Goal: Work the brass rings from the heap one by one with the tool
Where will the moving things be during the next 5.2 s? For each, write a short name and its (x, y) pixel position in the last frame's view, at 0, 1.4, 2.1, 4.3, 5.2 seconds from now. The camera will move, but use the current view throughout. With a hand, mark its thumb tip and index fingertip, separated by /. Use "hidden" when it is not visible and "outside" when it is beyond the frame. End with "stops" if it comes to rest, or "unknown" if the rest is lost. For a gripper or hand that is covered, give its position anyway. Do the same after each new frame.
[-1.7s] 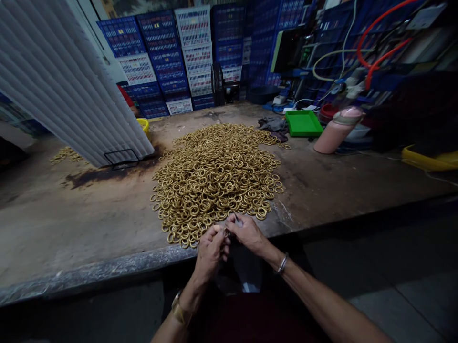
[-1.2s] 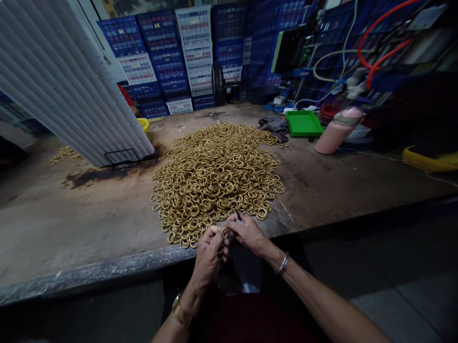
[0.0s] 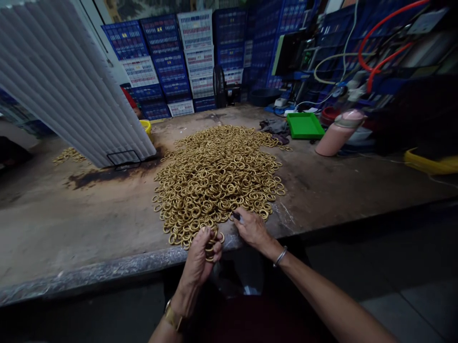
small dark hand tool: (237, 215) (238, 229) (241, 226) (235, 205) (244, 220)
small bunch of brass rings: (210, 251) (219, 253) hidden hidden hidden
left hand: (211, 228)/(213, 232) (222, 229)/(224, 231) (226, 231)/(228, 237) (248, 275)/(248, 284) (230, 228)/(232, 230)
right hand: (236, 219)/(234, 216) (229, 227)/(230, 229) (233, 224)/(232, 230) (229, 205)/(226, 205) (233, 221)/(231, 220)

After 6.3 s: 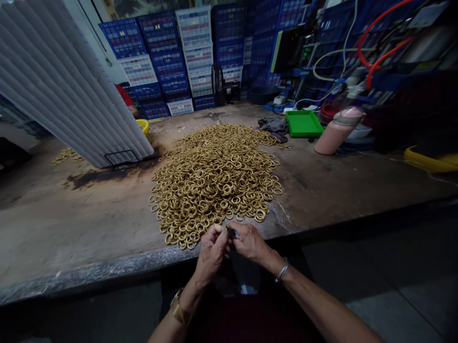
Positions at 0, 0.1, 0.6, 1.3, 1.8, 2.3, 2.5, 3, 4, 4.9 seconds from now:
small dark hand tool: (233, 233) (232, 234) (224, 221) (229, 216) (240, 211) (241, 216) (242, 217) (237, 220) (229, 231) (233, 220)
brass ring: (228, 232) (228, 232) (215, 238) hidden hidden hidden hidden hidden hidden hidden
brass ring: hidden hidden hidden hidden (229, 221) (226, 222) (226, 223) (224, 225) (225, 230) hidden
left hand: (228, 229)/(227, 237) (228, 231)/(226, 239) (214, 240)/(216, 245) (216, 229)/(216, 234) (224, 228)/(227, 221) (223, 226)/(225, 227) (220, 225)/(222, 227) (224, 223)/(225, 227) (224, 224)/(223, 227) (219, 223)/(217, 232)
right hand: (236, 238)/(230, 239) (235, 239)/(229, 240) (224, 224)/(221, 218) (227, 219)/(224, 218) (230, 220)/(230, 217) (231, 221)/(228, 216) (234, 221)/(230, 214) (225, 218)/(227, 227) (231, 232)/(226, 234) (222, 225)/(225, 231)

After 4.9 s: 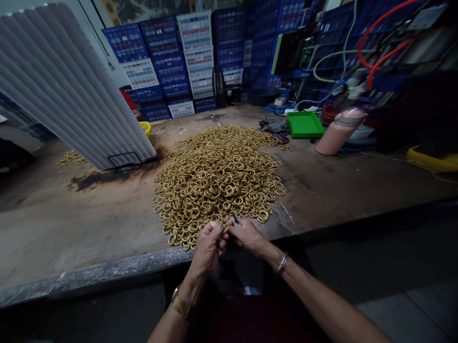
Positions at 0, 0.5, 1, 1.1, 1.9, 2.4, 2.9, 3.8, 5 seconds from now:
small dark hand tool: (236, 221) (237, 227) (238, 225) (237, 224) (241, 230) (231, 235) (230, 231) (219, 233) (241, 225)
brass ring: (226, 227) (224, 228) (225, 230) (225, 231) (226, 230) (226, 234) (223, 237) hidden hidden
left hand: (223, 224)/(220, 232) (223, 228)/(220, 225) (223, 227)/(223, 231) (224, 228)/(224, 232) (222, 228)/(223, 233) (223, 229)/(225, 237) (223, 235)/(223, 243) (200, 241)/(202, 247) (232, 237)/(234, 243)
right hand: (225, 226)/(228, 231) (227, 226)/(226, 229) (226, 226)/(227, 233) (227, 224)/(228, 233) (233, 229)/(229, 231) (236, 238)/(230, 239) (235, 237)/(229, 237) (227, 239)/(221, 232) (231, 229)/(233, 235)

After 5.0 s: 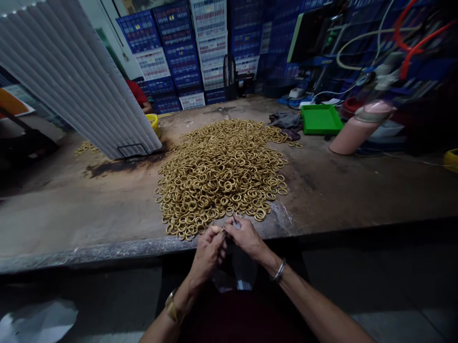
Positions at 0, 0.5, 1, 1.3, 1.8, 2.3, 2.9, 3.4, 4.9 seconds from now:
small dark hand tool: (235, 221) (238, 227) (232, 237) (229, 231) (213, 215) (217, 209) (232, 215) (232, 215) (216, 214)
bunch of brass rings: hidden hidden hidden hidden (202, 270) (204, 261) hidden hidden (212, 256)
brass ring: (224, 231) (224, 233) (227, 237) (224, 241) hidden hidden hidden hidden hidden
left hand: (224, 231)/(226, 238) (222, 235)/(222, 242) (225, 234)/(226, 244) (227, 241)/(226, 251) (205, 248)/(208, 249) (206, 240)/(209, 247) (215, 217)/(219, 222) (221, 221)/(224, 229) (216, 238)/(220, 238)
right hand: (224, 224)/(226, 230) (229, 226)/(228, 231) (235, 242)/(229, 244) (235, 237)/(229, 237) (213, 219)/(213, 212) (217, 212)/(217, 212) (222, 215)/(223, 217) (222, 215)/(223, 221) (216, 217)/(215, 214)

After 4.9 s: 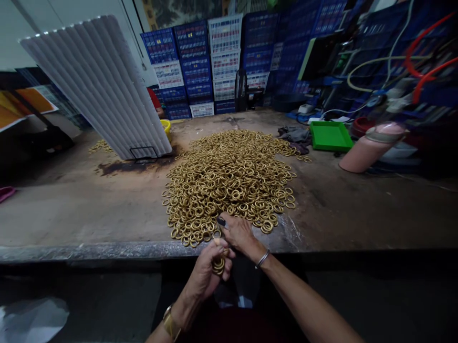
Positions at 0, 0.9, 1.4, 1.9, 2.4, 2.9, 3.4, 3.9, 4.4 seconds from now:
small dark hand tool: (222, 222) (239, 224) (237, 229) (233, 233) (228, 232) (226, 222) (240, 221) (253, 219) (244, 226)
bunch of brass rings: (218, 265) hidden hidden hidden hidden (212, 260) (213, 253) (218, 247) hidden
brass ring: hidden (225, 224) (224, 232) (225, 233) (220, 235) hidden hidden hidden hidden
brass ring: hidden hidden hidden hidden hidden hidden hidden (241, 224) (231, 230)
left hand: (223, 246)/(227, 247) (224, 226)/(225, 227) (226, 232)/(226, 239) (223, 231)/(224, 239) (223, 238)/(223, 247) (215, 240)/(218, 243) (216, 236)/(217, 239) (224, 229)/(223, 227) (231, 231)/(230, 242)
right hand: (222, 225)/(221, 221) (226, 226)/(226, 229) (227, 227)/(228, 234) (229, 233)/(227, 237) (232, 237)/(228, 235) (229, 228)/(228, 221) (234, 221)/(233, 224) (239, 222)/(241, 227) (233, 225)/(236, 234)

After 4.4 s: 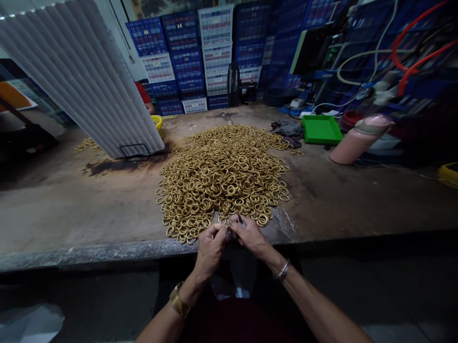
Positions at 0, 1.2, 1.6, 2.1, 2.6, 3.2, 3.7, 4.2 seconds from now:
small dark hand tool: (240, 220) (231, 227) (226, 217) (235, 214) (246, 213) (241, 215) (240, 222) (245, 223)
brass ring: (228, 225) (227, 237) (222, 246) hidden hidden hidden hidden hidden
brass ring: hidden hidden hidden hidden (233, 219) (232, 226) (229, 228) (230, 230)
left hand: (228, 226)/(227, 237) (226, 237)/(224, 247) (218, 238)/(222, 244) (218, 233)/(221, 240) (225, 223)/(226, 219) (230, 230)/(232, 222) (229, 230)/(231, 234) (228, 231)/(227, 240)
right hand: (229, 220)/(232, 228) (234, 233)/(228, 230) (231, 223)/(227, 218) (231, 215)/(230, 217) (236, 213)/(237, 215) (230, 224)/(232, 223) (227, 223)/(232, 230) (233, 223)/(233, 231)

